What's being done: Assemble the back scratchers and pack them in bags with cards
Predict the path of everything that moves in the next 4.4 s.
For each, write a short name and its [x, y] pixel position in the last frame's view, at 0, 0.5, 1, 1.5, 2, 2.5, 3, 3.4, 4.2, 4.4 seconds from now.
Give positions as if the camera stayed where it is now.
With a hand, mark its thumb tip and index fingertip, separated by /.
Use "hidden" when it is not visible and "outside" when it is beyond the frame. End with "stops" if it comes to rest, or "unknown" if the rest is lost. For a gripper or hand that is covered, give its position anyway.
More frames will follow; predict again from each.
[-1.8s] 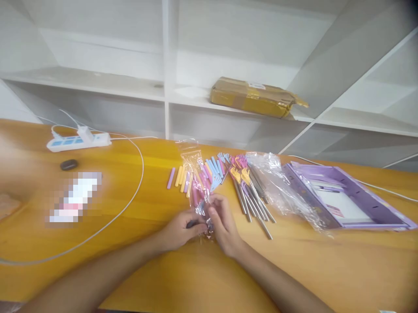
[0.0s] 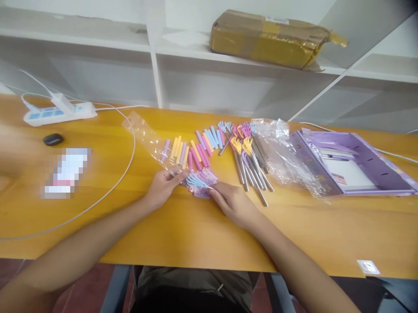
blue back scratcher: [210, 188] [211, 189] [210, 190] [206, 180] [192, 177] [183, 175] [182, 172] [183, 165] [191, 172] [190, 171]
clear plastic bag: [155, 146] [154, 146] [155, 151] [147, 150] [145, 144] [165, 159] [176, 162] [180, 157] [187, 161] [185, 160]
left hand: [185, 174]/[186, 179] [188, 178]/[189, 183] [194, 183]/[195, 190] [185, 169]/[184, 166] [191, 179]/[191, 180] [190, 176]/[192, 179] [205, 211]/[204, 214] [201, 200]/[201, 206] [201, 199]/[202, 195] [204, 209]/[205, 193]
right hand: [211, 191]/[216, 201] [211, 191]/[214, 201] [208, 192]/[207, 200] [217, 184]/[217, 193] [212, 191]/[211, 183] [208, 198]/[213, 197] [195, 214]/[207, 203] [203, 217]/[196, 205] [206, 203]/[206, 200] [207, 201]/[207, 187]

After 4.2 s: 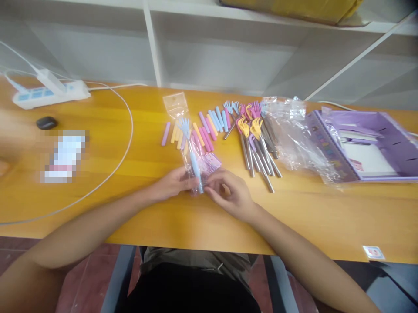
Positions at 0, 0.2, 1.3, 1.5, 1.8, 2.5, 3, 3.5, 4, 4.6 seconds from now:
blue back scratcher: [191, 156] [190, 154] [190, 188] [197, 207] [195, 232] [194, 231] [192, 236] [193, 237] [192, 240] [192, 242]
clear plastic bag: [187, 143] [185, 143] [189, 181] [199, 205] [196, 227] [195, 228] [195, 229] [195, 230] stops
pink and purple printed card: hidden hidden hidden hidden [214, 160] [200, 184] [210, 168] [218, 159] [211, 162] [206, 173]
left hand: [202, 184]/[204, 180] [205, 194]/[207, 177] [184, 153]/[184, 159] [197, 171]/[194, 166] [206, 191]/[203, 186] [205, 188]/[196, 167] [203, 193]/[199, 173] [205, 195]/[208, 170] [205, 197]/[206, 175] [206, 199]/[202, 179]
right hand: [208, 188]/[208, 185] [208, 186]/[209, 172] [204, 219]/[216, 214] [218, 167]/[221, 171] [218, 167]/[222, 164] [214, 185]/[216, 191] [217, 171]/[224, 174] [222, 164]/[229, 167] [217, 168]/[224, 169] [216, 174]/[209, 167]

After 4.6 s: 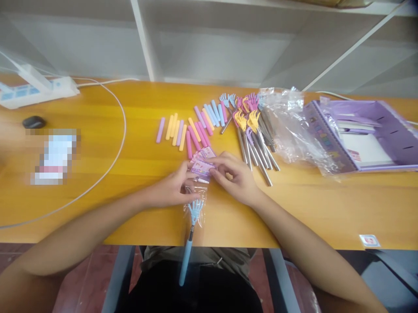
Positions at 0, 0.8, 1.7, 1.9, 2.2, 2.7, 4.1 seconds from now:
pink and purple printed card: [202, 170] [204, 165] [200, 174] [200, 172] [199, 176] [198, 182] [199, 177]
left hand: [203, 196]/[198, 176] [199, 184]/[203, 165] [181, 165]/[209, 166] [182, 165]/[210, 166] [182, 164]/[211, 165] [185, 172]/[209, 165] [201, 176]/[202, 172]
right hand: [212, 170]/[205, 163] [213, 164]/[214, 161] [211, 170]/[211, 170] [212, 170]/[209, 170] [210, 173]/[207, 172] [210, 179]/[200, 175] [203, 180]/[201, 180]

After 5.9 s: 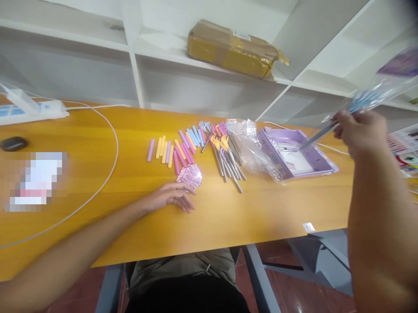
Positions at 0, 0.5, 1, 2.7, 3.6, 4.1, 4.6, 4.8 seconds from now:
blue back scratcher: [338, 122] [285, 153] [277, 147] stops
clear plastic bag: [359, 104] [281, 146] [274, 142] stops
pink and purple printed card: [402, 63] [272, 129] [268, 129] stops
telescopic metal rod with purple claw: [227, 164] [227, 164] [227, 164] hidden [217, 164] [213, 161] [209, 162] [209, 163]
purple handle sleeve: [151, 150] [151, 150] [151, 150] [147, 151] [175, 174] stops
left hand: [186, 193]/[193, 194] [189, 198]/[192, 202] [190, 206]/[191, 207] [146, 158]/[145, 151] [177, 177]/[176, 175] [176, 175]/[175, 174] stops
right hand: [329, 120]/[321, 125] [284, 156]/[286, 159] [282, 147]/[291, 154] unknown

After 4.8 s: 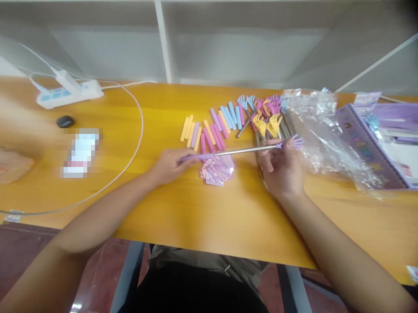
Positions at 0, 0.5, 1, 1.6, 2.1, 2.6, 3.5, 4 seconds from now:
telescopic metal rod with purple claw: [255, 150] [262, 150] [264, 159] [271, 149] [258, 159] [250, 163] [254, 148] hidden
purple handle sleeve: [197, 157] [194, 150] [192, 159] [195, 154] [198, 164] [198, 166] [195, 152] hidden
left hand: [199, 159]/[199, 160] [196, 152]/[193, 156] [197, 158]/[195, 161] [200, 154]/[198, 160] [201, 165]/[203, 165] [201, 168]/[205, 164] [202, 152]/[199, 153] [193, 109]/[151, 141]
right hand: [292, 136]/[269, 142] [296, 144]/[268, 146] [295, 144]/[269, 152] [315, 131]/[300, 139] [284, 135]/[281, 153] [265, 145]/[265, 161] [249, 152]/[262, 139] [397, 103]/[373, 76]

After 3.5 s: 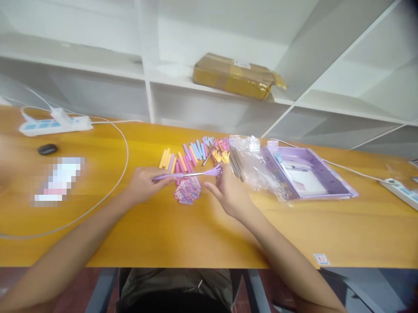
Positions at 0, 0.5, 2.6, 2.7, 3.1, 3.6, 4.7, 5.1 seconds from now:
telescopic metal rod with purple claw: [200, 174] [204, 155] [228, 127] [232, 130] [230, 125] [223, 117] [230, 116] [225, 122]
purple handle sleeve: [168, 177] [149, 157] [99, 123] [114, 126] [102, 120] [61, 92] [53, 104] [79, 114]
left hand: [174, 177]/[173, 178] [164, 159]/[144, 170] [116, 123]/[126, 124] [123, 128]/[130, 127] [111, 121]/[122, 119] [55, 89]/[54, 97] [83, 101]/[49, 109] [110, 115]/[71, 123]
right hand: [205, 177]/[214, 168] [228, 159]/[232, 147] [313, 129]/[299, 127] [318, 134]/[306, 130] [325, 135]/[316, 122] [313, 131]/[320, 131] [340, 126]/[335, 120] [316, 122]/[306, 123]

